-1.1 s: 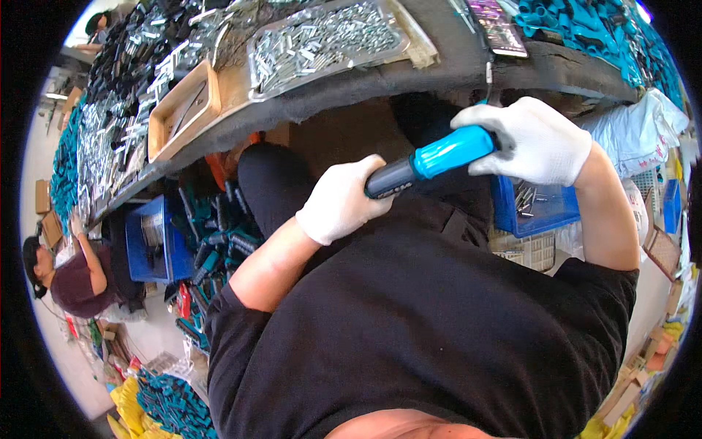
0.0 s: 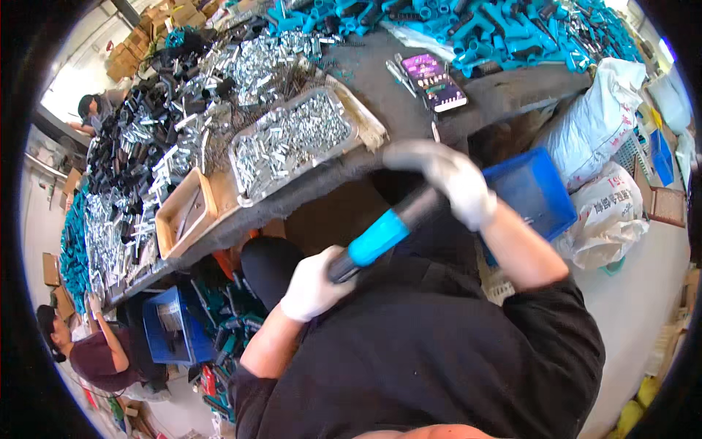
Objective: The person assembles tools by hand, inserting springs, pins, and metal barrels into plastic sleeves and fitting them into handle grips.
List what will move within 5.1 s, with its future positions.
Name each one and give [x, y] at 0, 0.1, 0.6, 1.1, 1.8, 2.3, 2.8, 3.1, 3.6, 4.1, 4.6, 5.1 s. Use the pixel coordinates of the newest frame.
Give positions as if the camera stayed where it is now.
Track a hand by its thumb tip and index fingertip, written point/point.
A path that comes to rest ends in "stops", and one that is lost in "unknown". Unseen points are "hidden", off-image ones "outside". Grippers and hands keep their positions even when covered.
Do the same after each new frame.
teal and black tool with metal barrel: [393, 226] [348, 245] [361, 217] [372, 269] [398, 245] [303, 276] [226, 237] [233, 237] [233, 226] [304, 273] [328, 294] [331, 288]
small silver metal insert: hidden hidden hidden hidden hidden hidden hidden hidden hidden [299, 228] [363, 267] [358, 263]
left hand: [354, 279]/[350, 262] [352, 272]/[346, 258] [327, 257]/[317, 246] [371, 271]/[366, 257] [366, 299]/[359, 287] [261, 225]/[269, 210] [239, 247]/[236, 235] [249, 240]/[247, 233] [233, 220]/[250, 206] [322, 274]/[328, 252] [351, 296]/[358, 292] [358, 295]/[352, 273]
right hand: [416, 222]/[383, 212] [388, 274]/[345, 257] [410, 201]/[385, 187] [363, 233]/[325, 233] [399, 234]/[390, 227] [334, 244]/[343, 251] [302, 157]/[305, 156] [299, 43]/[291, 39] [266, 43]/[260, 47] [324, 197]/[298, 224] [408, 254]/[373, 275] [391, 262]/[367, 263]

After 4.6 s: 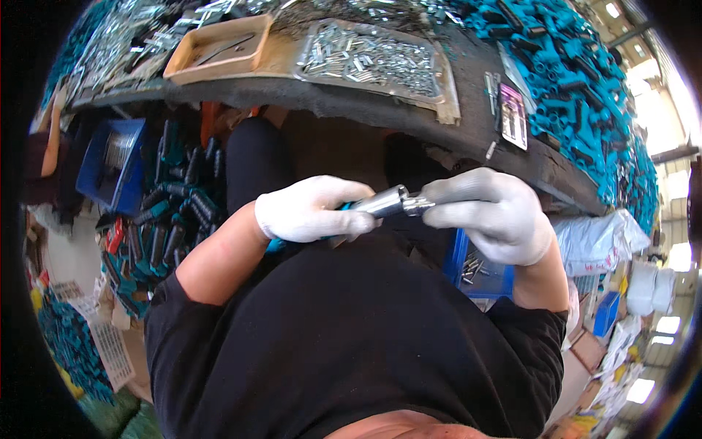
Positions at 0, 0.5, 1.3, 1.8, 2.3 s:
teal and black tool with metal barrel: [342, 210] [341, 206] [338, 176] [350, 228] [341, 229]
small silver metal insert: [417, 204] [405, 199] [405, 165] [406, 224] [405, 230]
left hand: [372, 224]/[366, 226] [366, 229]/[367, 206] [359, 189]/[357, 172] [374, 247]/[373, 222] [365, 249]/[364, 224]
right hand: [459, 220]/[431, 216] [429, 218]/[417, 204] [394, 171]/[393, 160] [412, 224]/[412, 216] [403, 216]/[403, 204]

